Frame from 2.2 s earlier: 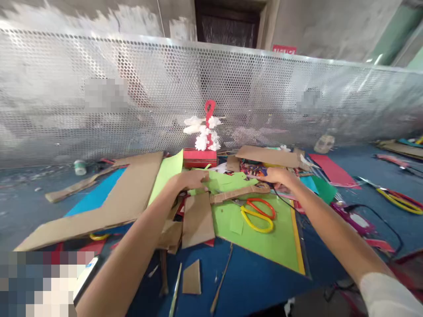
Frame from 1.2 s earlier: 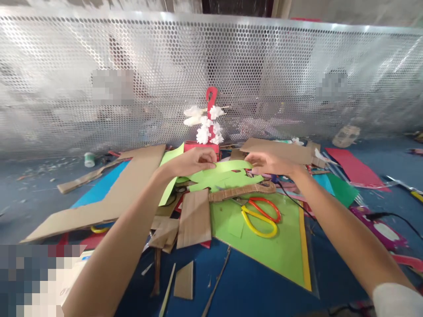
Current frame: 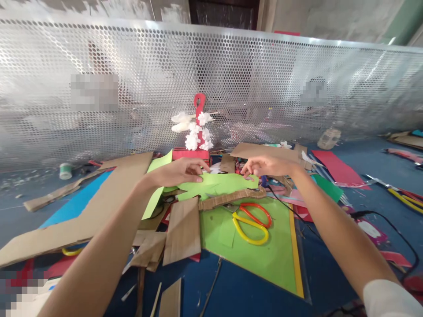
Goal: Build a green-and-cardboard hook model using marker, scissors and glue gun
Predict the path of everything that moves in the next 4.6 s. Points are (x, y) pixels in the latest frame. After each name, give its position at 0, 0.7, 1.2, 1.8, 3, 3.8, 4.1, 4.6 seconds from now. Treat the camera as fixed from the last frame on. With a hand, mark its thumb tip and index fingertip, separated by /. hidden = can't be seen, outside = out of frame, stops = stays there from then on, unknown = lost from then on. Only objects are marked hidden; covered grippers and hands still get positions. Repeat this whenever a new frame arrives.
green paper hook cutout: (226, 180) (230, 188) (231, 194) (231, 196) (233, 197) (224, 175) (224, 171) (215, 182)
cardboard hook with rectangular base: (204, 204) (204, 204) (204, 204) (204, 204) (199, 213) (187, 221) (186, 227) (182, 236)
left hand: (204, 180)/(207, 173) (208, 192)/(205, 190) (209, 199)/(207, 198) (210, 202)/(207, 197) (205, 211)/(203, 199) (217, 189)/(215, 182) (226, 173)/(218, 178) (229, 171)/(222, 178)
right hand: (252, 177)/(250, 176) (256, 182)/(258, 177) (261, 190)/(261, 185) (262, 195)/(259, 186) (264, 197)/(255, 188) (239, 168)/(238, 161) (236, 163)/(235, 158) (230, 165)/(229, 162)

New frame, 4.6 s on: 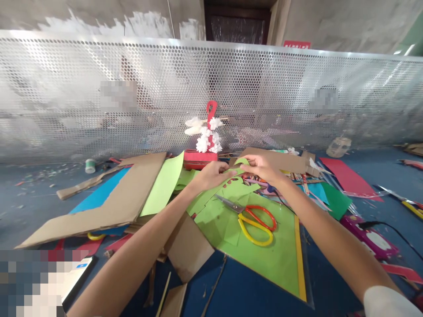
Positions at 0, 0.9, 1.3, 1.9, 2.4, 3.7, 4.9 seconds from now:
green paper hook cutout: (223, 182) (221, 189) (218, 188) (219, 186) (218, 183) (243, 168) (250, 157)
cardboard hook with rectangular base: (194, 227) (191, 226) (197, 234) (198, 232) (198, 231) (230, 205) (221, 184)
left hand: (237, 173)/(230, 179) (237, 173)/(228, 181) (233, 170)/(221, 176) (233, 168)/(221, 176) (231, 167)/(225, 175) (231, 198)/(236, 191) (228, 166)/(235, 182)
right hand: (238, 168)/(237, 164) (237, 164)/(244, 169) (239, 167)/(238, 165) (250, 161)/(251, 163) (247, 160)/(247, 165) (259, 147)/(260, 150) (245, 161)/(246, 154)

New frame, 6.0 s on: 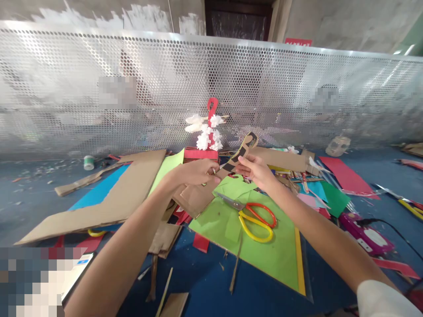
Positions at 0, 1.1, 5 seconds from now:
cardboard hook with rectangular base: (215, 178) (208, 210) hidden
blue hot glue gun: hidden (273, 171) (242, 202)
left hand: (221, 181)/(216, 179) (213, 210)/(219, 204) unknown
right hand: (238, 158)/(239, 160) (271, 178)/(277, 183) (242, 206)/(250, 208)

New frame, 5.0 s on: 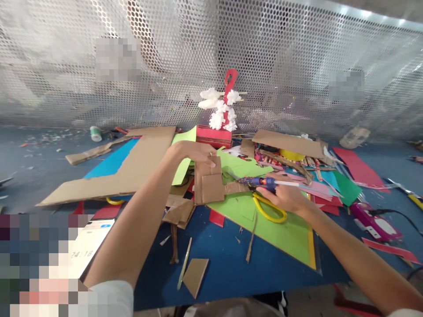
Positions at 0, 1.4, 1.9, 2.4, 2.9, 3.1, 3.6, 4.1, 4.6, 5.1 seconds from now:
cardboard hook with rectangular base: hidden (225, 186) (223, 184) (215, 175) stops
blue hot glue gun: (262, 183) (271, 187) (265, 180) (254, 172) (265, 171) (250, 175) (274, 168) (254, 167) (260, 166) (281, 164)
right hand: (260, 187)/(266, 190) (265, 192)/(272, 197) (261, 185)/(269, 193) (250, 178)/(258, 183) (262, 175)/(267, 182) (247, 179)/(253, 182) (270, 172)/(273, 179) (251, 172)/(258, 180) (255, 170)/(260, 178) (276, 168)/(279, 176)

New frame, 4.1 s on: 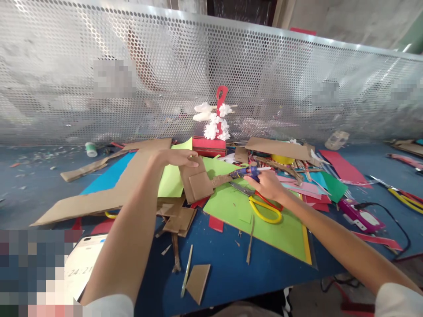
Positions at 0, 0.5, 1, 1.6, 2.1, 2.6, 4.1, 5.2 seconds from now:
blue hot glue gun: (248, 173) (254, 171) (272, 168) (266, 168) (267, 174) (262, 174) (277, 165) (275, 165)
right hand: (245, 177)/(252, 184) (249, 175)/(255, 183) (268, 172)/(272, 179) (262, 172)/(267, 179) (263, 176)/(268, 184) (261, 176)/(265, 182) (272, 168)/(275, 176) (271, 166)/(275, 174)

